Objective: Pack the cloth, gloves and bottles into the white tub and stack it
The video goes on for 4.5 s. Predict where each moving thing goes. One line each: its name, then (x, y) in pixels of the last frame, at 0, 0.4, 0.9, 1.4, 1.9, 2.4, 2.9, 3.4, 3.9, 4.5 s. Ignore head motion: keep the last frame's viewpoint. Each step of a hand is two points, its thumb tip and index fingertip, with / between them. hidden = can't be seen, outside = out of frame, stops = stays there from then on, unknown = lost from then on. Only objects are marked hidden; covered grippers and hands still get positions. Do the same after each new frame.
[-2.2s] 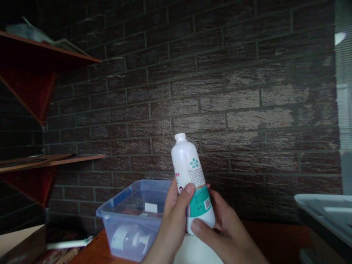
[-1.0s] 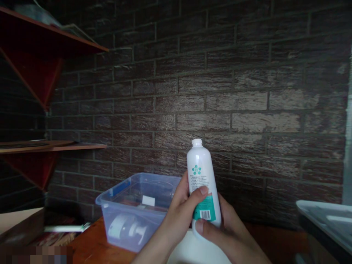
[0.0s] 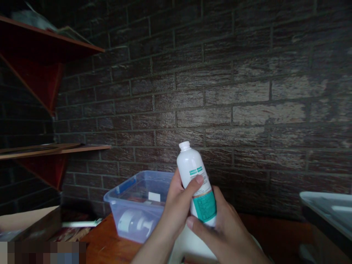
white bottle with teal label: (197, 187) (197, 190) (192, 201) (194, 196) (211, 214) (196, 197) (208, 194) (208, 187) (209, 203) (218, 254)
left hand: (203, 175)/(197, 168) (199, 172)/(195, 165) (187, 171)/(197, 168) (196, 176)/(195, 168) (225, 254)/(221, 198) (191, 169)/(193, 166) (200, 171)/(208, 177) (211, 182)/(212, 175) (221, 220)/(217, 192) outside/(230, 251)
right hand: (194, 219)/(195, 196) (192, 222)/(195, 196) (188, 237)/(186, 197) (189, 232)/(189, 192) (201, 209)/(199, 204) (190, 228)/(190, 197) (213, 184)/(200, 187) (210, 190)/(208, 181) (208, 243)/(209, 211) outside/(221, 235)

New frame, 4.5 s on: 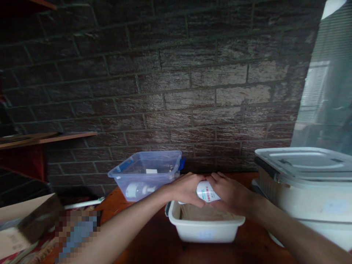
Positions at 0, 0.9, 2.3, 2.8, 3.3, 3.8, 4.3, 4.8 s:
white bottle with teal label: (203, 192) (200, 198) (203, 209) stops
left hand: (206, 206)/(210, 188) (188, 205)/(196, 195) (196, 198)/(200, 198) unknown
right hand: (213, 203)/(205, 182) (210, 208)/(206, 195) (205, 204)/(205, 198) (216, 206)/(215, 200) (209, 197)/(208, 193) (160, 163)/(162, 160) (162, 174)/(164, 170) (161, 170)/(163, 167)

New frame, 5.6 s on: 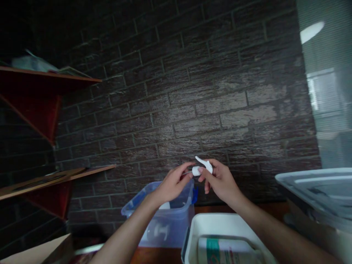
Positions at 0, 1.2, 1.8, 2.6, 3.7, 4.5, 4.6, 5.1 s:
white spray nozzle with tube: (202, 167) (213, 180) (212, 182) (213, 180) (211, 179) (210, 177) (211, 178) (215, 175)
left hand: (193, 174)/(196, 167) (205, 178)/(218, 182) (208, 189)/(217, 178) (209, 184)/(218, 178) (200, 173)/(216, 178) (214, 181)/(214, 176) (217, 183)/(212, 176) (219, 183)/(217, 176)
right hand: (199, 167)/(199, 165) (215, 177)/(212, 180) (214, 175)/(209, 174) (215, 174)/(209, 173) (217, 170)/(212, 176) (220, 168)/(211, 170) (217, 172)/(210, 171) (219, 168)/(221, 181)

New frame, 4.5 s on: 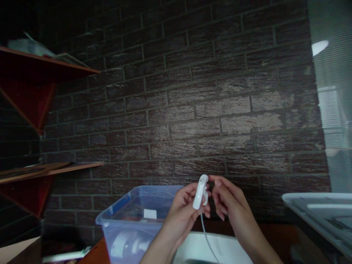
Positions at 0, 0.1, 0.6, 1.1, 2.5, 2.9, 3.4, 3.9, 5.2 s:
white spray nozzle with tube: (202, 191) (203, 193) (208, 188) (211, 193) (210, 192) (205, 193) (214, 184) (213, 183) (240, 226)
left hand: (207, 197)/(208, 189) (210, 200)/(206, 190) (213, 201)/(211, 189) (221, 211)/(209, 196) (207, 191)/(209, 186) (203, 189)/(209, 184) (199, 187)/(204, 177) (212, 194)/(216, 186) outside
right hand: (216, 180)/(205, 181) (212, 186)/(203, 183) (214, 180)/(215, 197) (214, 182)/(210, 176) (209, 193)/(203, 182) (204, 197)/(203, 177) (219, 179)/(218, 170) (220, 181)/(216, 174) (244, 225)/(235, 217)

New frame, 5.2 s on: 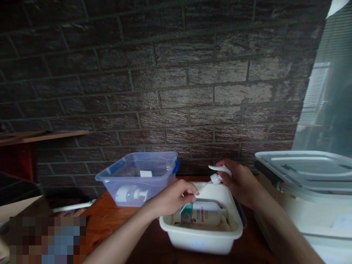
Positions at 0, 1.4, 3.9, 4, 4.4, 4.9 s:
white spray nozzle with tube: (218, 175) hidden hidden hidden (214, 203) (214, 203)
clear foam pump bottle: (129, 195) (129, 195) (130, 189) (132, 185) (153, 140) (197, 145)
left hand: (197, 198)/(199, 200) (194, 235)/(198, 242) (146, 174)/(147, 173) (144, 177)/(145, 176) (163, 147)/(163, 139) (187, 141)/(203, 145)
right hand: (222, 173)/(216, 169) (220, 205)/(214, 203) unknown

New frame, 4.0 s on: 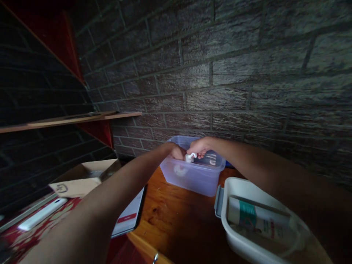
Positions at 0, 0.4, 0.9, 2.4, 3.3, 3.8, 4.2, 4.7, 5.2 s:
clear foam pump bottle: (183, 166) (234, 119) outside (324, 129) (350, 133) outside outside outside outside
left hand: (191, 161)/(191, 159) (227, 132)/(222, 121) (291, 125)/(309, 134) (261, 131)/(263, 134) (262, 132)/(259, 121) (275, 144)/(257, 115) (290, 152)/(254, 115) (299, 152)/(264, 114) (294, 150)/(262, 114)
right hand: (184, 150)/(186, 148) (236, 86)/(236, 101) outside/(302, 133) (287, 162)/(303, 120) (289, 176)/(309, 121) (295, 173)/(312, 118) (297, 170)/(309, 115) (301, 166)/(314, 114) (318, 165)/(328, 111)

